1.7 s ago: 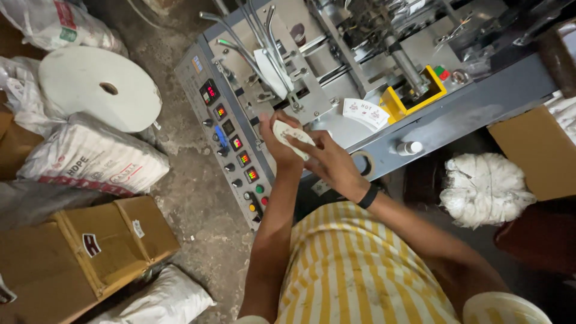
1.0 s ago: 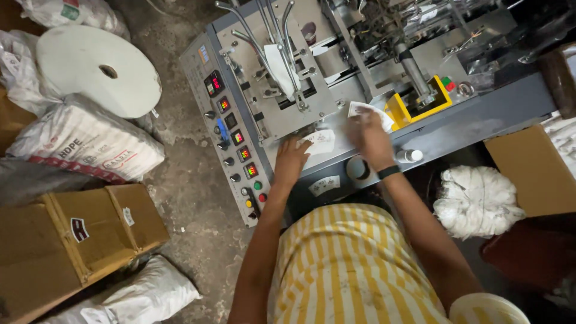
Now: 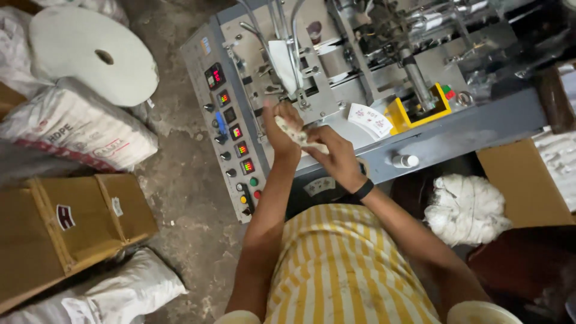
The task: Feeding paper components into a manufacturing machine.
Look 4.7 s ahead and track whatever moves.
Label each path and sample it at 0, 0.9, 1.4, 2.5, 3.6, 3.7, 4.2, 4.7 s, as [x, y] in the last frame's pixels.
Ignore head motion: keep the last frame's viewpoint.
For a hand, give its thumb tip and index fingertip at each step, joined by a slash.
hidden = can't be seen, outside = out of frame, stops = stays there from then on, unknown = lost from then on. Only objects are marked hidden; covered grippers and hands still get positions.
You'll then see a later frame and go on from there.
stack of fan-shaped paper cup blanks: [297, 135] [317, 134] [302, 136] [299, 133] [320, 141] stops
left hand: [270, 103]/[286, 126] [299, 115]/[310, 115] [276, 113]/[291, 122] [267, 104]/[291, 124] [311, 153]/[311, 141] [310, 155]/[310, 141] [310, 155]/[311, 143] [315, 148]/[311, 134]
right hand: [309, 147]/[310, 140] [322, 157]/[321, 128] [313, 149]/[312, 135] [310, 159]/[306, 138] [357, 142]/[357, 129] [361, 140]/[361, 126] [368, 133]/[377, 114] [370, 126]/[376, 112]

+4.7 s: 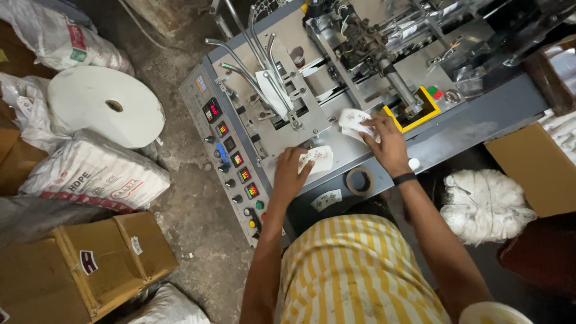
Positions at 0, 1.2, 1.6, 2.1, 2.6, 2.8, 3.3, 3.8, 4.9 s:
stack of fan-shaped paper cup blanks: [317, 160] [318, 160] [317, 158] [289, 155] [282, 157] [280, 159] [286, 159] [317, 158] [320, 158]
stack of paper cup blanks printed HOT: [357, 123] [364, 131] [356, 125] [358, 133] [358, 133] [358, 133] [358, 133] [357, 129] [361, 134]
left hand: [311, 164]/[306, 152] [313, 173]/[308, 157] [315, 164]/[305, 141] [249, 130]/[280, 143] [233, 138]/[265, 152] [229, 140]/[261, 153] [239, 133]/[267, 153] [312, 171]/[307, 154] [306, 149]/[312, 165]
right hand: [361, 136]/[363, 121] [335, 158]/[337, 145] [359, 142]/[360, 125] [307, 176]/[300, 159] [296, 183]/[290, 165] [293, 185]/[289, 164] [301, 168]/[304, 160] [357, 142]/[361, 128] [313, 199]/[318, 187]

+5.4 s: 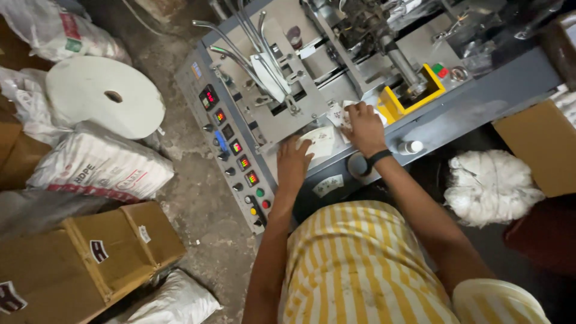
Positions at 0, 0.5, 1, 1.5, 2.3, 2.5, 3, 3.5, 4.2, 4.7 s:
stack of fan-shaped paper cup blanks: [318, 142] [319, 144] [319, 144] [309, 139] [298, 155] [317, 143] [318, 144] [304, 146] [295, 155] [318, 174]
left hand: [313, 157]/[310, 143] [312, 157]/[310, 143] [313, 158]/[310, 143] [296, 126]/[305, 124] [280, 143]/[297, 147] [315, 151]/[309, 141] [311, 155]/[311, 140] [293, 132]/[305, 132] [271, 140]/[293, 147] [321, 171]/[310, 171]
right hand: [340, 128]/[347, 110] [346, 129]/[349, 115] [362, 127]/[363, 110] [321, 163]/[312, 137] [313, 170]/[309, 147] [327, 139]/[323, 121] [366, 128]/[366, 111] [315, 173]/[308, 146] [310, 173]/[310, 146] [308, 159]/[315, 140]

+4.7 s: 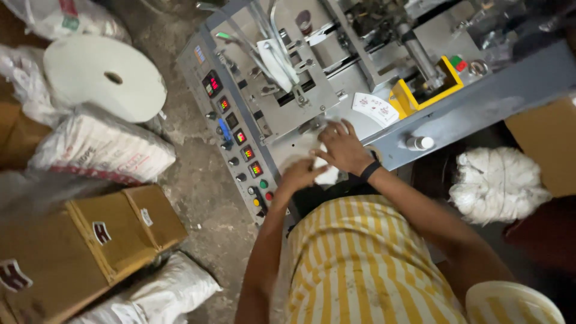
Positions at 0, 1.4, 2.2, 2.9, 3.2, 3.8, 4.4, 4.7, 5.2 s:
stack of fan-shaped paper cup blanks: [324, 167] [290, 153] [323, 148] [318, 144] [307, 149] outside [268, 53] [282, 56] [271, 53]
left hand: [327, 163]/[315, 162] [309, 159]/[282, 138] [313, 163]/[301, 134] [319, 160]/[302, 135] [317, 159]/[292, 138] [240, 101]/[187, 86] [237, 54]/[233, 57] [261, 52]/[262, 38] [252, 52]/[244, 33]
right hand: [314, 152]/[323, 132] [277, 152]/[266, 118] [332, 164]/[320, 132] [324, 162]/[319, 128] [314, 164]/[296, 135] [271, 58]/[272, 12] [306, 77]/[312, 54] [306, 80]/[301, 73] [368, 118]/[371, 101]

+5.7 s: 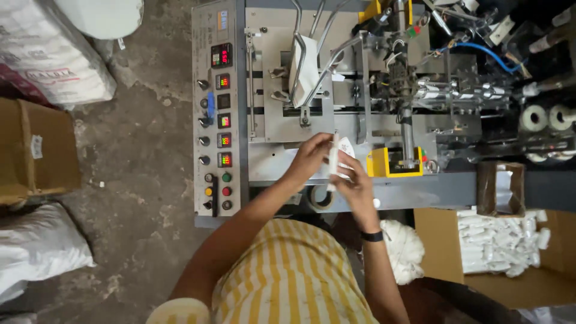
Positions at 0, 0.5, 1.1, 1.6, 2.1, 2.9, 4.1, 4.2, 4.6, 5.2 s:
stack of paper cup blanks printed HOT: [335, 160] [302, 148] [298, 173] [308, 178] [292, 167] [295, 193] [310, 34] [307, 63] stops
left hand: [327, 145]/[331, 142] [281, 105]/[295, 145] [288, 184]/[292, 173] [313, 176]/[315, 167] [297, 165]/[298, 157] [291, 198]/[290, 193] [296, 153]/[289, 141] [292, 144]/[286, 135] [297, 97]/[288, 98] [312, 160]/[300, 155]
right hand: [336, 177]/[345, 152] [309, 174]/[312, 166] [338, 167]/[353, 155] [315, 195]/[315, 175] [306, 178]/[312, 172] [300, 194]/[300, 177] [329, 69]/[321, 57] [325, 103]/[324, 84] [450, 190]/[456, 188] [570, 151]/outside

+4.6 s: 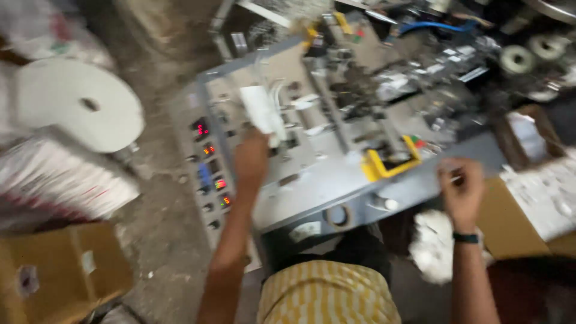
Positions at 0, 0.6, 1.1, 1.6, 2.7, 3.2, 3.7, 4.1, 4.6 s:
long stack of nested paper cups: hidden outside outside outside [449, 179] [451, 176] [465, 164] [494, 131] [444, 139]
short stack of nested paper cups: hidden hidden hidden hidden [450, 111] [438, 122] [486, 111] [514, 106] [443, 137]
left hand: [264, 141]/[258, 145] [305, 189]/[293, 189] [461, 170]/[440, 138] [509, 155]/[489, 134] [465, 171]/[436, 158] [463, 167]/[436, 154] [467, 163]/[450, 151] [431, 138]/[445, 145] [421, 169]/[419, 173]
right hand: [443, 168]/[448, 164] [567, 74]/[569, 55] outside outside [440, 116]/[449, 106] [431, 131]/[435, 117] [477, 120]/[474, 110] [484, 166]/[471, 148] [437, 144]/[439, 130]

